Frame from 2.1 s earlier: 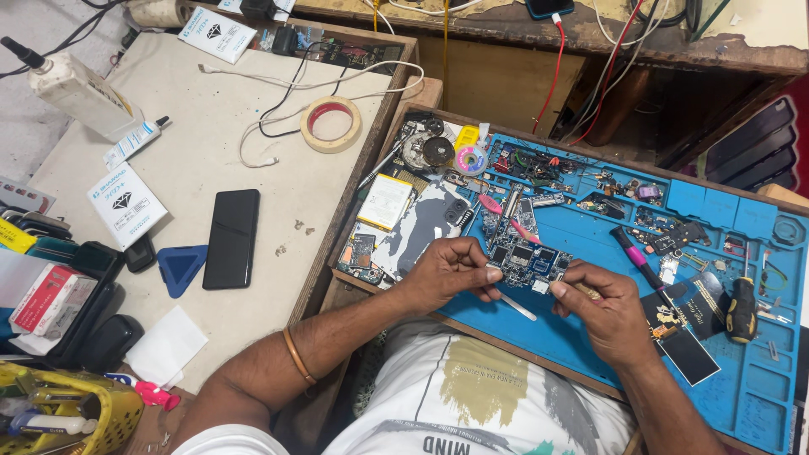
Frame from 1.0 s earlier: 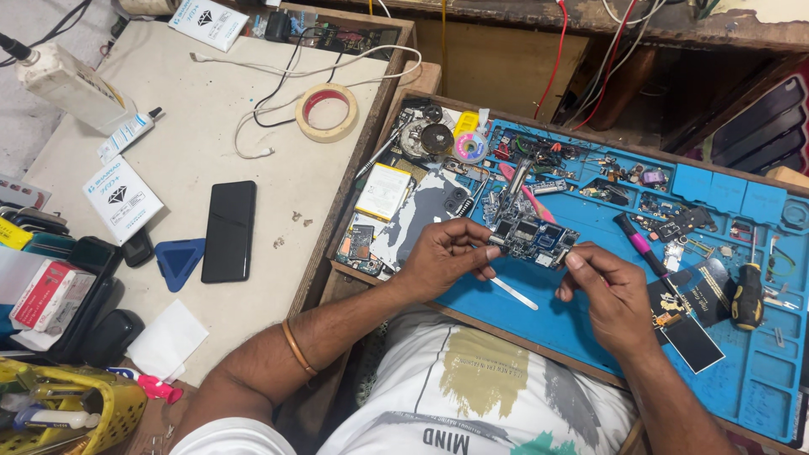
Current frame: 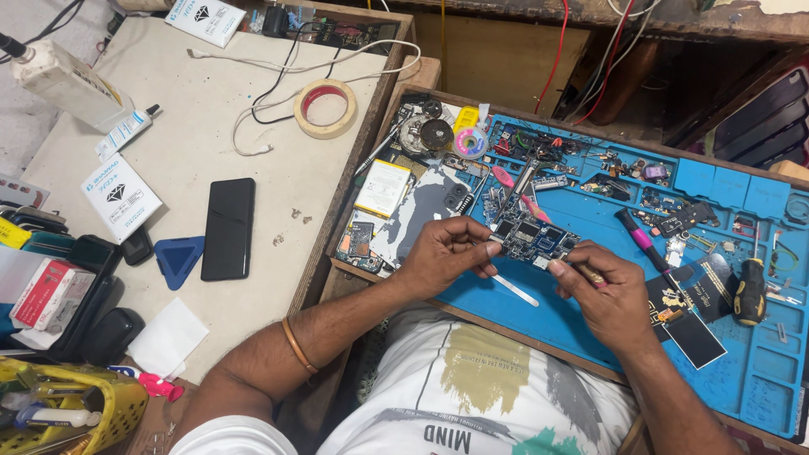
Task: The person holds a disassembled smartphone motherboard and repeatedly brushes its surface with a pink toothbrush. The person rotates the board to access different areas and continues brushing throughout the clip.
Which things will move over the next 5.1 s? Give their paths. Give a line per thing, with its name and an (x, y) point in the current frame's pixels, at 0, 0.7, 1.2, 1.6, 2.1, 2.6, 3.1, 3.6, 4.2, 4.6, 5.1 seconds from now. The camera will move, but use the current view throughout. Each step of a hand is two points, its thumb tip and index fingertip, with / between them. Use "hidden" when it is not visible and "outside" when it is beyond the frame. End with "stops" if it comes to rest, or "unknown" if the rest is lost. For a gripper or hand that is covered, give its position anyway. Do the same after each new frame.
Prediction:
blue smartphone motherboard: (530, 236) (528, 232) (528, 235) (530, 232) (527, 249) (507, 278) (490, 257) (487, 258) (488, 257) (488, 257) (521, 229)
pink toothbrush: (544, 217) (542, 214) (544, 217) (534, 209) (598, 192) (597, 196) (564, 214) (536, 232) (537, 229) (546, 221) (579, 206)
left hand: (489, 249)/(492, 245) (489, 248)/(492, 250) (491, 249)/(493, 253) (489, 239)/(494, 240) (485, 236)/(492, 241) (486, 250)/(487, 256) (485, 233)/(488, 231) (484, 228)/(492, 225) (485, 231)/(491, 228) (484, 230)/(489, 227) (478, 223)/(502, 204)
right hand: (556, 269)/(556, 265) (570, 261)/(556, 264) (564, 262)/(557, 267) (575, 260)/(555, 270) (597, 246)/(588, 233) (570, 260)/(569, 241) (545, 272)/(550, 261) (529, 292)/(539, 281) (538, 273)/(542, 271) (541, 267)/(546, 262) (577, 248)/(579, 257)

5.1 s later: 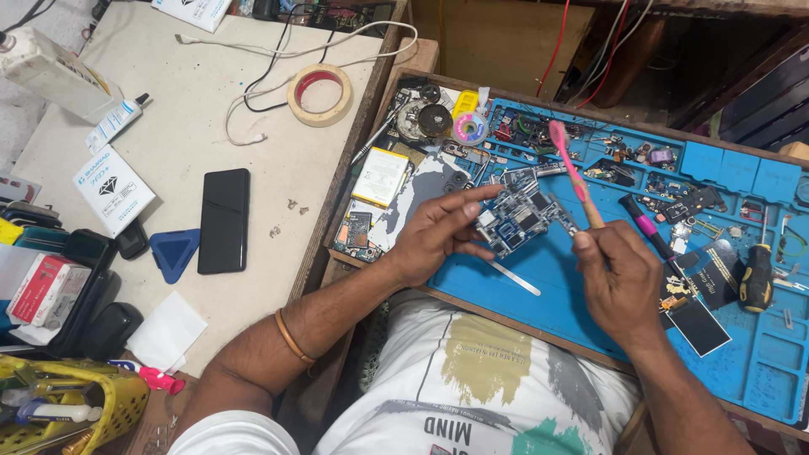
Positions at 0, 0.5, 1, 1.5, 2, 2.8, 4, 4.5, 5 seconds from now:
pink toothbrush: (580, 191) (577, 192) (560, 216) (568, 201) (563, 210) (559, 207) (564, 204) stops
left hand: (475, 211)/(500, 191) (483, 230)/(494, 197) (474, 207)/(474, 204) (476, 212)/(476, 210) (466, 200)/(482, 203) (473, 209)/(481, 201) (469, 211)/(472, 198) (469, 209)/(470, 199) (470, 216)/(478, 190)
right hand: (577, 235)/(579, 244) (576, 236)/(578, 248) (567, 244)/(558, 258) (553, 253)/(565, 249) (556, 249)/(564, 255) (549, 254)/(560, 255) (560, 249)/(569, 255) stops

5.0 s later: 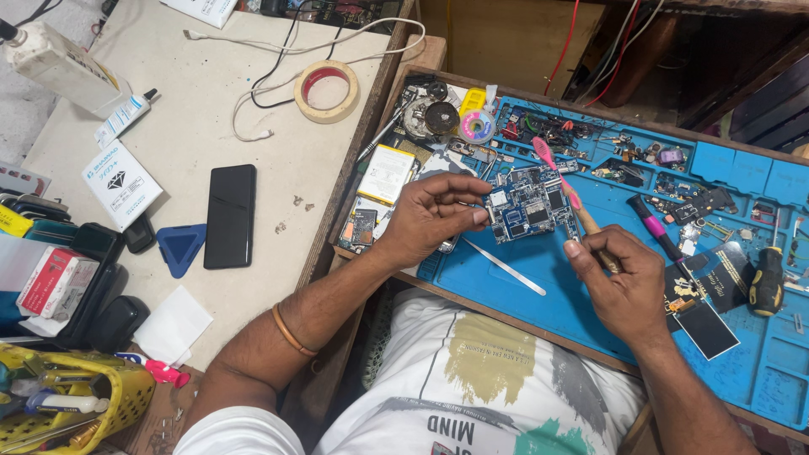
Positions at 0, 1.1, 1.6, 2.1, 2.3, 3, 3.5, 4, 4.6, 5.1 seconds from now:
blue smartphone motherboard: (527, 210) (534, 227) (539, 246) (535, 247) (533, 239) (524, 202) (526, 209) (526, 219) (512, 251) (481, 183)
pink toothbrush: (575, 203) (582, 195) (627, 185) (593, 195) (602, 186) (586, 197) (602, 190) (606, 189) (610, 183) (579, 207)
left hand: (476, 214)/(484, 188) (488, 223)/(502, 194) (495, 238)/(512, 211) (495, 232)/(510, 208) (491, 222)/(504, 196) (476, 199)/(474, 180) (480, 208)/(473, 199) (484, 209)/(477, 211) (501, 237)/(514, 214) (464, 182)/(468, 159)
right hand: (570, 248)/(578, 258) (571, 252)/(574, 241) (579, 253)/(590, 234) (569, 256)/(575, 239) (575, 253)/(582, 231) (565, 251)/(575, 237) (591, 237)/(588, 232) (597, 234)/(591, 230) (604, 234)/(593, 217) (604, 239)/(600, 215)

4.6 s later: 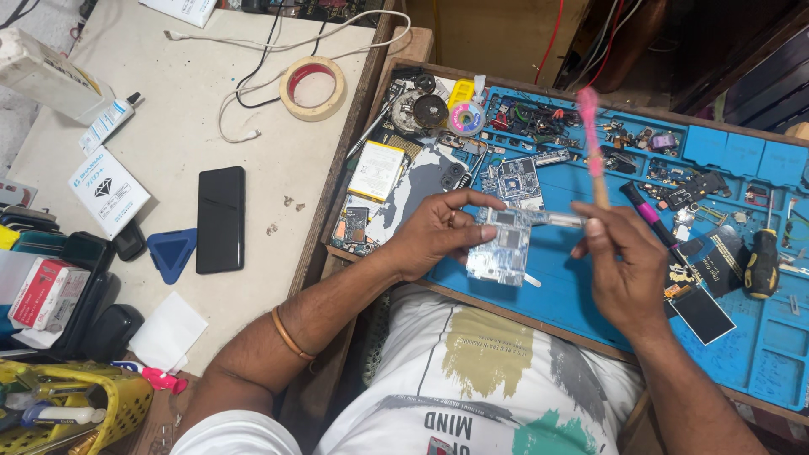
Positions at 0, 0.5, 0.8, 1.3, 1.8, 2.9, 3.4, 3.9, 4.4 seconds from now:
blue smartphone motherboard: (501, 244) (467, 176) (475, 188) (473, 188) (449, 157) (449, 158) (457, 168) (478, 198) (478, 200)
pink toothbrush: (597, 172) (566, 197) (571, 192) (575, 189) (551, 218) (522, 231) (559, 206) (520, 229) (521, 227)
left hand: (489, 230)/(502, 206) (449, 176)/(454, 152) (455, 183)/(462, 161) (454, 182)/(461, 160) (428, 165)/(425, 148) (430, 165)/(426, 149) (446, 181)/(435, 147) (470, 216)/(463, 173) (468, 217)/(464, 177)
right hand: (592, 223)/(581, 206) (593, 228)/(588, 204) (591, 222)/(590, 200) (595, 219)/(595, 197) (576, 240)/(574, 218) (546, 250)/(541, 229) (579, 230)/(582, 209) (541, 249)/(538, 227) (539, 249)/(537, 228)

